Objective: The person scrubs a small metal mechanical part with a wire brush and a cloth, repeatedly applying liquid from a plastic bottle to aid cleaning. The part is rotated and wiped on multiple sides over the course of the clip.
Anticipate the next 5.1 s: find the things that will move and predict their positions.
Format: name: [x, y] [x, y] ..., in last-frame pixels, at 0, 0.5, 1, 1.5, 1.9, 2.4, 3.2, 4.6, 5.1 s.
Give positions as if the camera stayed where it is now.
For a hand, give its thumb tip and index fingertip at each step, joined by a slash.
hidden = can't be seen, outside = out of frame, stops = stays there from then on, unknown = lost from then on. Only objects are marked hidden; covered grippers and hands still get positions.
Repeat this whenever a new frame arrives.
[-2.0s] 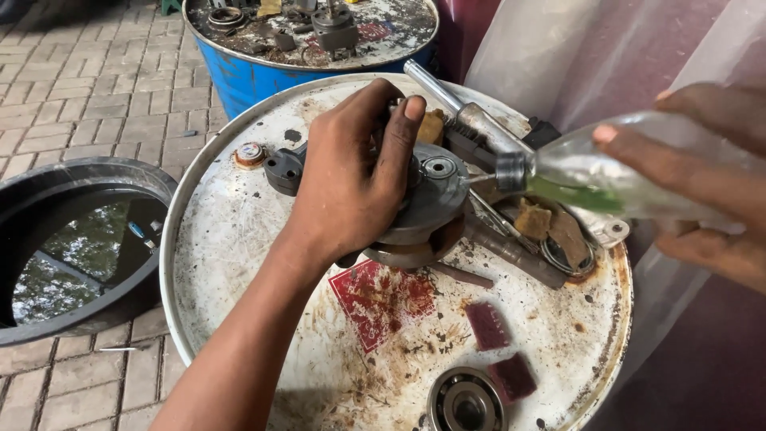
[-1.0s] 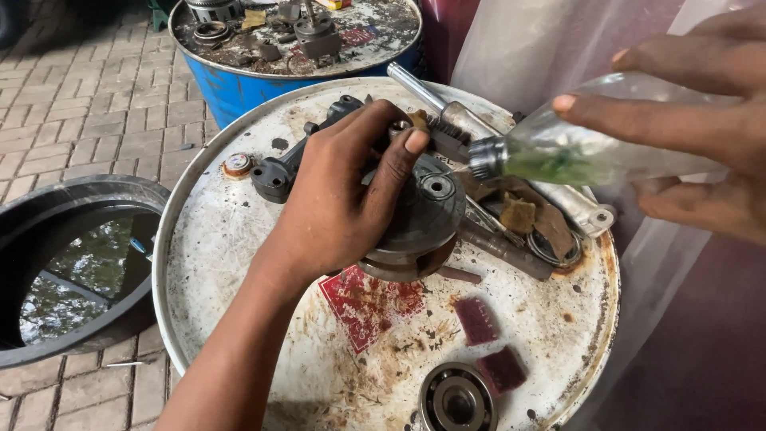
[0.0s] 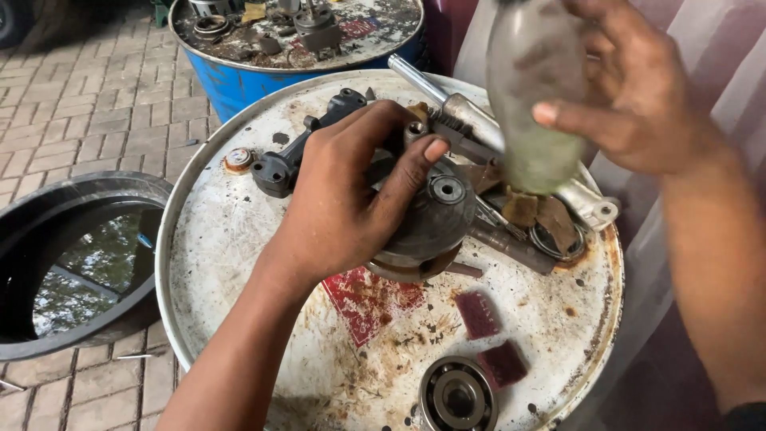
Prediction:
metal crankshaft assembly: [421, 218] [415, 222] [416, 226] [417, 219] [421, 222] [436, 228] stops
clear plastic bottle with black cap: [536, 86] [316, 97] [322, 116] [328, 126] stops
maroon scouring pad: [503, 363] [503, 363] [503, 363] [503, 363] [492, 361] [440, 275] hidden [444, 274] [449, 270]
left hand: [439, 144]/[407, 158] [444, 151]/[412, 167] [429, 152]/[409, 168] [434, 149]/[424, 146] [441, 148]/[426, 141] [447, 150]/[447, 156] [445, 151]/[430, 162] [438, 149]/[422, 166] [440, 154]/[424, 169]
right hand: [536, 118]/[542, 16] [321, 121]/[296, 79] [328, 101]/[294, 102] [536, 280]/[519, 265] [523, 389]/[489, 355] [452, 293]/[454, 279] [449, 270]/[453, 257] [449, 270]/[446, 264] [457, 266]/[452, 262]

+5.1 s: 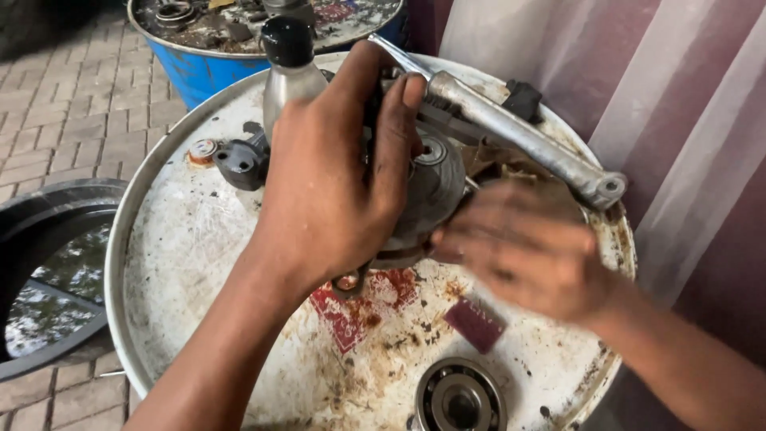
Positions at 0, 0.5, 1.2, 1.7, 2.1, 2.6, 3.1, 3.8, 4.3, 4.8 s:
metal crankshaft assembly: [419, 194] [419, 201] [420, 199] [419, 198] [421, 198] [419, 199] [421, 197] [411, 193] [405, 200] [405, 204]
maroon scouring pad: [440, 251] hidden hidden hidden hidden hidden hidden [482, 192] [488, 219] [461, 246]
left hand: [418, 85]/[400, 116] [414, 87]/[396, 117] [415, 87]/[386, 126] [414, 83]/[390, 120] [414, 77]/[386, 117] [412, 83]/[385, 127] [412, 83]/[395, 121] [411, 82]/[405, 122] [415, 103]/[418, 137] [419, 106]/[432, 126]
right hand: [449, 248]/[443, 243] [455, 223]/[465, 227] [444, 230]/[429, 228] [459, 224]/[437, 223] [436, 247]/[431, 242] [441, 238]/[434, 241] [463, 208]/[453, 209] [504, 190]/[490, 176] [504, 231]/[504, 209] [470, 254]/[465, 233]

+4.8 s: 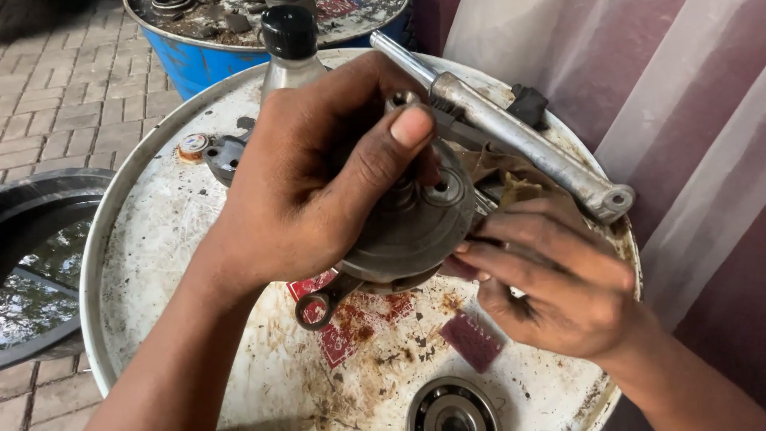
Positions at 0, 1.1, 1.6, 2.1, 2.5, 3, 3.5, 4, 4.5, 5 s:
metal crankshaft assembly: [401, 225] [405, 229] [405, 228] [403, 234] [406, 235] [419, 218] [423, 222] [433, 214] [436, 213] [442, 207]
maroon scouring pad: [461, 266] hidden hidden [529, 197] [496, 220] [450, 252] [450, 245] [433, 263] [448, 252] [450, 251]
left hand: [421, 116]/[435, 137] [400, 139]/[372, 162] [427, 127]/[374, 134] [417, 123]/[381, 135] [420, 121]/[391, 140] [410, 114]/[391, 132] [403, 101]/[384, 129] [402, 105]/[385, 102] [406, 112]/[366, 96] [410, 104]/[369, 89]
right hand: [470, 272]/[465, 249] [463, 211]/[465, 210] [457, 239]/[479, 212] [556, 183]/[551, 183] [454, 207]/[463, 211] [453, 257]/[465, 253] [455, 228]/[453, 235] [439, 278]/[452, 269] [469, 237]/[466, 246] [487, 212]/[477, 222]

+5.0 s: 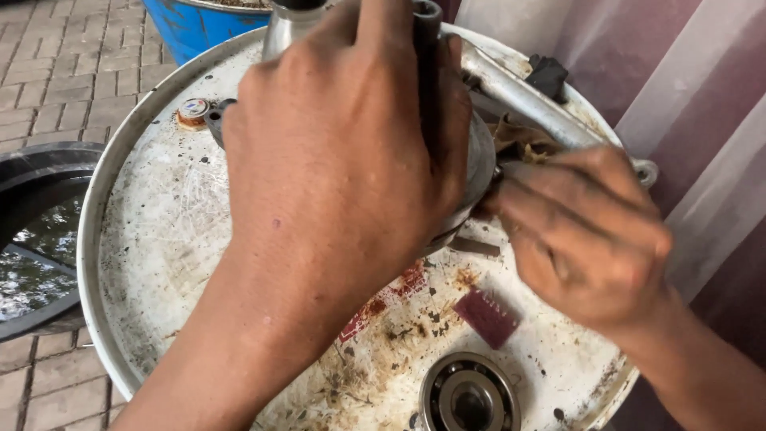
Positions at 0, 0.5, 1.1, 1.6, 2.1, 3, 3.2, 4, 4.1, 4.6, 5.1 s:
metal crankshaft assembly: [474, 168] [470, 160] [453, 171] [472, 173] [435, 183] [474, 171] [475, 169] [475, 165] [476, 166] [475, 167] [452, 184]
left hand: [446, 46]/[399, 30] [452, 41]/[394, 41] [464, 35]/[397, 88] [452, 36]/[424, 76] [457, 52]/[411, 82] [463, 30]/[414, 89] [453, 37]/[413, 97] [450, 32]/[410, 80] [454, 38]/[408, 82] [446, 35]/[394, 93] [443, 77]/[414, 82]
right hand: [509, 185]/[499, 194] [501, 201]/[490, 204] [475, 232]/[487, 215] [459, 247]/[478, 223] [476, 214]/[488, 209] [450, 257]/[451, 231] [478, 226]/[481, 225] [448, 303]/[431, 283] [456, 254]/[456, 246] [430, 288]/[438, 280] [463, 234]/[465, 236]

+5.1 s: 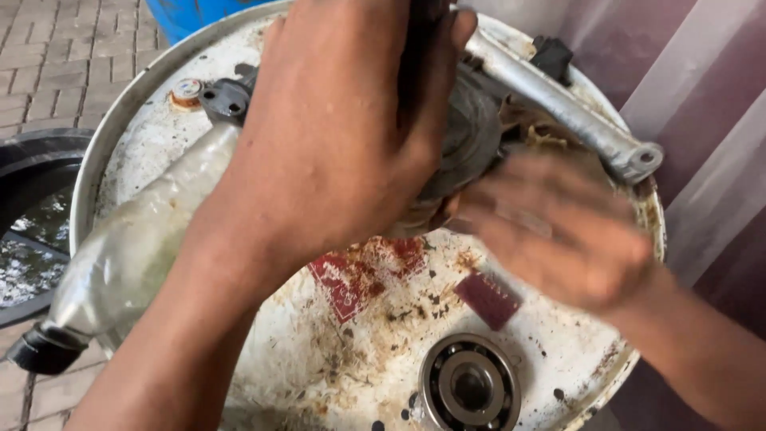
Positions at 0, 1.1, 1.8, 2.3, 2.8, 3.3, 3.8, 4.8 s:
metal crankshaft assembly: [458, 144] [470, 127] [473, 131] [470, 130] [468, 127] [453, 125] [460, 124] [466, 127]
left hand: [450, 24]/[419, 29] [466, 13]/[426, 7] [461, 15]/outside [461, 11]/outside [459, 2]/outside [458, 7]/[408, 12] outside/[427, 18] outside/[419, 11]
right hand: [468, 206]/[470, 207] [487, 190]/[488, 162] [485, 162]/[477, 176] [492, 173]/[480, 197] [463, 202]/[456, 201] [462, 204]/[471, 184] [452, 222]/[452, 216] [482, 173]/[488, 215]

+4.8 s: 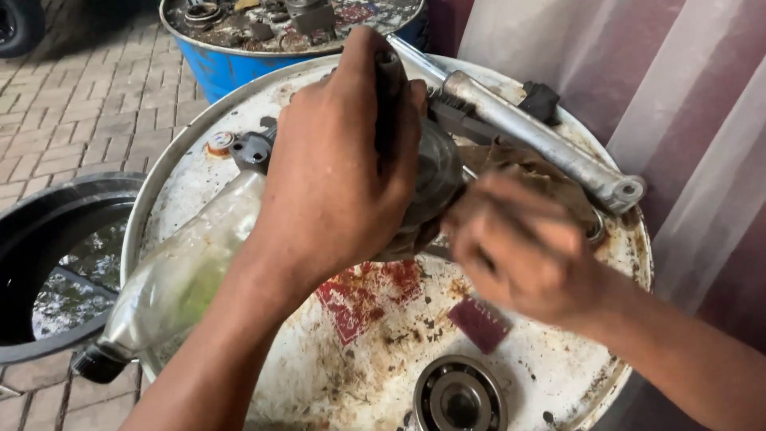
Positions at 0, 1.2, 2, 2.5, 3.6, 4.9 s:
metal crankshaft assembly: [429, 180] [427, 183] [425, 178] [419, 183] [401, 179] [391, 195]
maroon scouring pad: hidden [430, 229] [429, 242] [427, 230] [458, 204] [465, 230]
left hand: [420, 89]/[386, 99] [407, 89]/[378, 114] [407, 84]/[379, 100] [404, 85]/[378, 90] [413, 76]/[390, 101] [404, 84]/[386, 106]
right hand: [459, 212]/[465, 248] [459, 244]/[459, 252] [446, 243]/[463, 252] [454, 223]/[467, 243] [468, 212]/[476, 201] [488, 225]/[471, 217]

